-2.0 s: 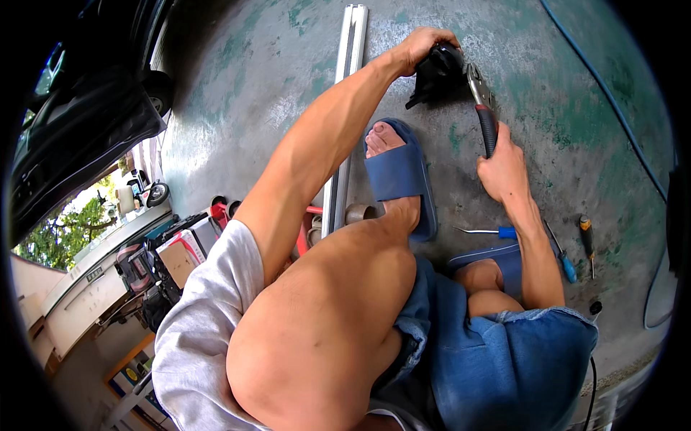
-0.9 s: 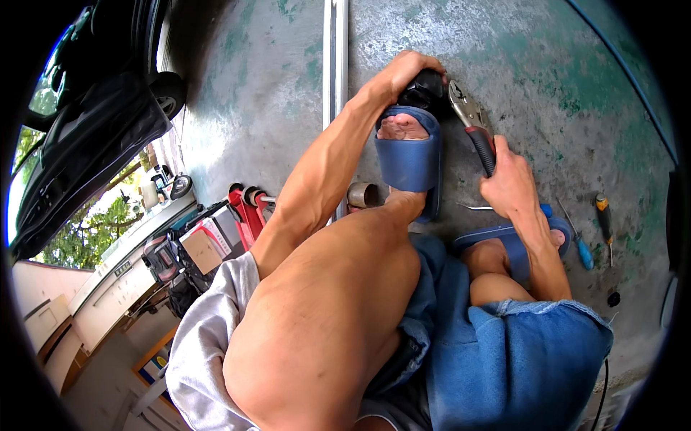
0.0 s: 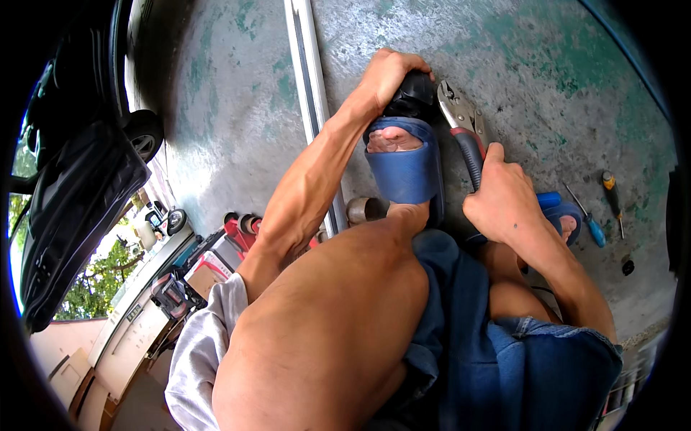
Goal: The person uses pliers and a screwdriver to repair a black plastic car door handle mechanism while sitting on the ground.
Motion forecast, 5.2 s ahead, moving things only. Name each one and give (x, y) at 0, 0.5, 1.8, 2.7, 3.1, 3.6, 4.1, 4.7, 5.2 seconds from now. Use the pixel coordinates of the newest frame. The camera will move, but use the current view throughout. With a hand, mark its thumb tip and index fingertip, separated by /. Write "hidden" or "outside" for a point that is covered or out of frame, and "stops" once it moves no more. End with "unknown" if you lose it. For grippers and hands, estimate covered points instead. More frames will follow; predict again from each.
black plastic handle mechanism: (412, 95) (411, 92) (416, 93) (417, 77) (427, 69) (425, 64) (426, 59) (418, 65) (421, 67)
locking pliers with red and black grip: (465, 130) (462, 127) (470, 118) (478, 102) (490, 98) (488, 89) (481, 101) (463, 100) (465, 98)
left hand: (419, 68)/(427, 78) (419, 68)/(428, 78) (415, 63)/(423, 73) (426, 21)/(427, 37) (435, 29)/(436, 43) (428, 61)/(431, 24) (429, 79)/(416, 34) (403, 69)/(401, 42) (402, 68)/(401, 36)
right hand: (486, 194)/(496, 168) (476, 196)/(492, 168) (495, 175)/(496, 129) (493, 154)/(495, 138) (497, 148)/(498, 136) (495, 143)/(501, 121) (484, 146)/(494, 120) (478, 158)/(485, 122) (489, 153)/(501, 121)

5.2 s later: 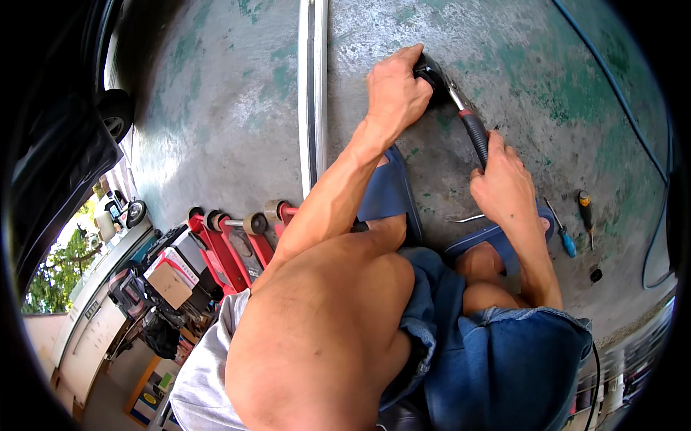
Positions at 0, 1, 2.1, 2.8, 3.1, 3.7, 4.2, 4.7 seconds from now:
black plastic handle mechanism: (432, 79) (418, 86) (417, 76) (396, 94) (397, 108) (392, 120) (392, 143) (394, 113)
locking pliers with red and black grip: (468, 114) (462, 133) (487, 133) (488, 152) (490, 155) (493, 163) (491, 178) (478, 149)
left hand: (414, 76)/(418, 46) (405, 89)/(416, 59) (389, 87)/(393, 41) (374, 109)/(379, 56) (398, 155)/(390, 51) (420, 180)/(367, 67) (433, 181)/(361, 81) (419, 134)/(368, 66)
right hand: (484, 167)/(497, 139) (480, 185)/(491, 147) (502, 181)/(511, 136) (505, 213)/(510, 151) (507, 206)/(517, 147) (512, 200)/(517, 146) (505, 208)/(513, 154) (500, 195)/(499, 145)

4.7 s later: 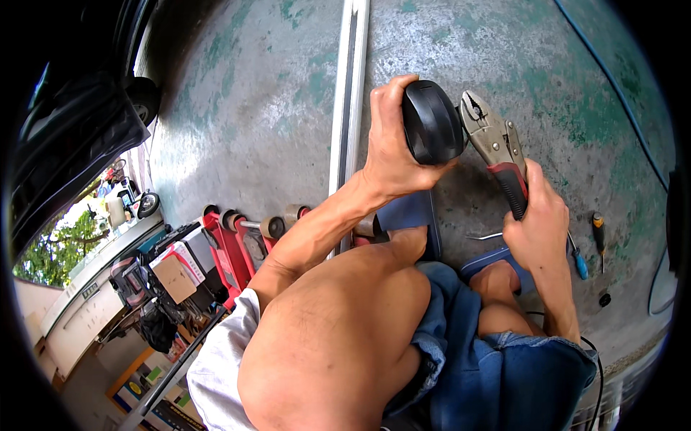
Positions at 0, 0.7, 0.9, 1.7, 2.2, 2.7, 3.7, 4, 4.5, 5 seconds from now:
black plastic handle mechanism: (433, 122) (432, 110) (423, 104) (404, 124) (420, 121) (419, 127) (427, 128) (430, 96) (448, 100) (450, 70)
locking pliers with red and black grip: (504, 165) (499, 163) (493, 163) (473, 186) (484, 181) (487, 191) (485, 192) (487, 163) (483, 140) (481, 118)
left hand: (452, 146)/(414, 74) (451, 136)/(422, 64) (448, 139)/(412, 59) (407, 86)/(425, 75) (424, 66)/(432, 67) (415, 69)/(428, 67) (429, 79)/(434, 58) (430, 67)/(430, 49) (464, 99)/(443, 74) (465, 82)/(435, 58)
right hand: (522, 210)/(524, 161) (512, 213)/(516, 169) (495, 231)/(506, 185) (498, 246)/(452, 218) (497, 229)/(458, 219) (497, 239)/(459, 225) (494, 227)/(459, 218) (509, 190)/(462, 198) (500, 168)/(473, 168) (497, 175)/(505, 157)

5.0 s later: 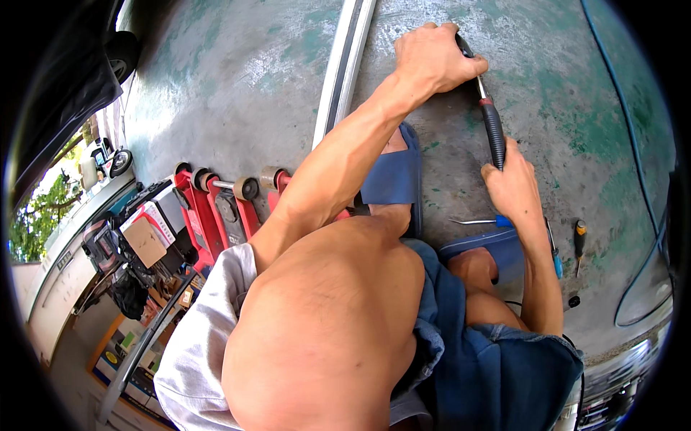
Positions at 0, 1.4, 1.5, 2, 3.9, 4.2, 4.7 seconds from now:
black plastic handle mechanism: (464, 50) (450, 61) (449, 62) (450, 59) (455, 53) (442, 47) (441, 40)
locking pliers with red and black grip: (487, 105) (488, 113) (486, 115) (460, 127) (487, 118) (477, 114) (488, 96)
left hand: (478, 66)/(450, 35) (461, 54)/(453, 51) (461, 57)/(454, 55) (456, 56)/(455, 51) (473, 44)/(464, 40) (460, 37)/(451, 34) (456, 18)/(457, 27)
right hand: (493, 166)/(504, 149) (507, 168)/(512, 157) (501, 171)/(509, 163) (463, 179)/(476, 168) (484, 160)/(503, 141) (478, 163)/(493, 147) (489, 146)/(500, 130)

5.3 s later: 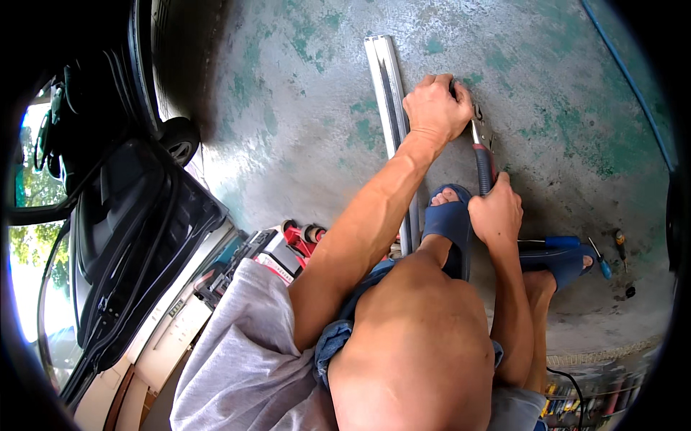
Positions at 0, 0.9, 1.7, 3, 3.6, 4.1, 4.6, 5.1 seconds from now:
black plastic handle mechanism: (456, 93) (445, 106) (449, 107) (452, 83) (446, 98) (438, 108) (448, 101) (488, 153)
locking pliers with red and black grip: (483, 147) (476, 140) (486, 143) (492, 123) (483, 126) (484, 121) (580, 129) (626, 209)
left hand: (458, 82)/(450, 79) (438, 66)/(430, 76) (442, 68)/(434, 79) (449, 59)/(438, 56) (444, 72)/(434, 74) (456, 97)/(426, 71) (460, 119)/(437, 76) (442, 127)/(504, 109)
right hand: (484, 194)/(496, 184) (478, 189)/(492, 178) (501, 185)/(504, 174) (517, 193)/(511, 175) (514, 183)/(513, 174) (514, 169)/(518, 163) (604, 180)/(612, 185) (641, 255)/(651, 261)

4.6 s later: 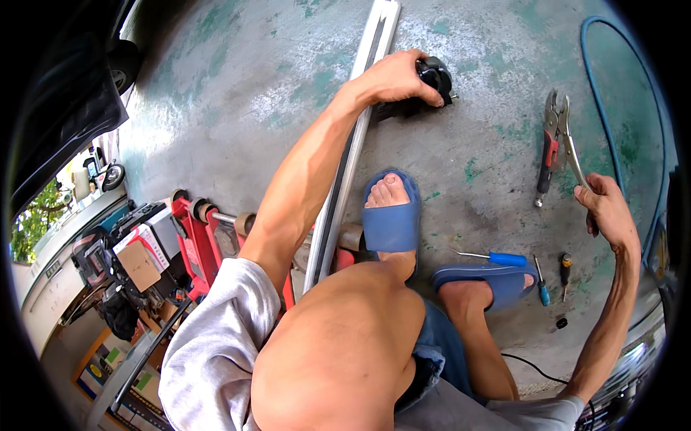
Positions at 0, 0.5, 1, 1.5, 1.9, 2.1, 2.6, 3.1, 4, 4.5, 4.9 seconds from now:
black plastic handle mechanism: (429, 84) (477, 125) (493, 132) (507, 157) (508, 167) (505, 170) (515, 186) (523, 173) (519, 186) stops
locking pliers with red and black grip: (557, 140) (581, 228) (577, 216) (559, 218) stops
left hand: (438, 101)/(425, 62) (445, 75)/(500, 93) (470, 84)/(518, 113) (484, 106)/(538, 141) (488, 113)/(541, 150) (490, 117)/(542, 154) (497, 126)/(538, 160) (499, 132)/(529, 157) (519, 144)/(537, 162) stops
right hand: (576, 186)/(579, 196) (596, 269)/(606, 275) (590, 254)/(597, 253) (544, 253)/(559, 250) (562, 242)/(577, 227) (562, 240)/(581, 218) (559, 242)/(579, 217) (559, 241)/(578, 217) (507, 245)/(571, 176) (513, 249)/(566, 175) (511, 243)/(568, 165)

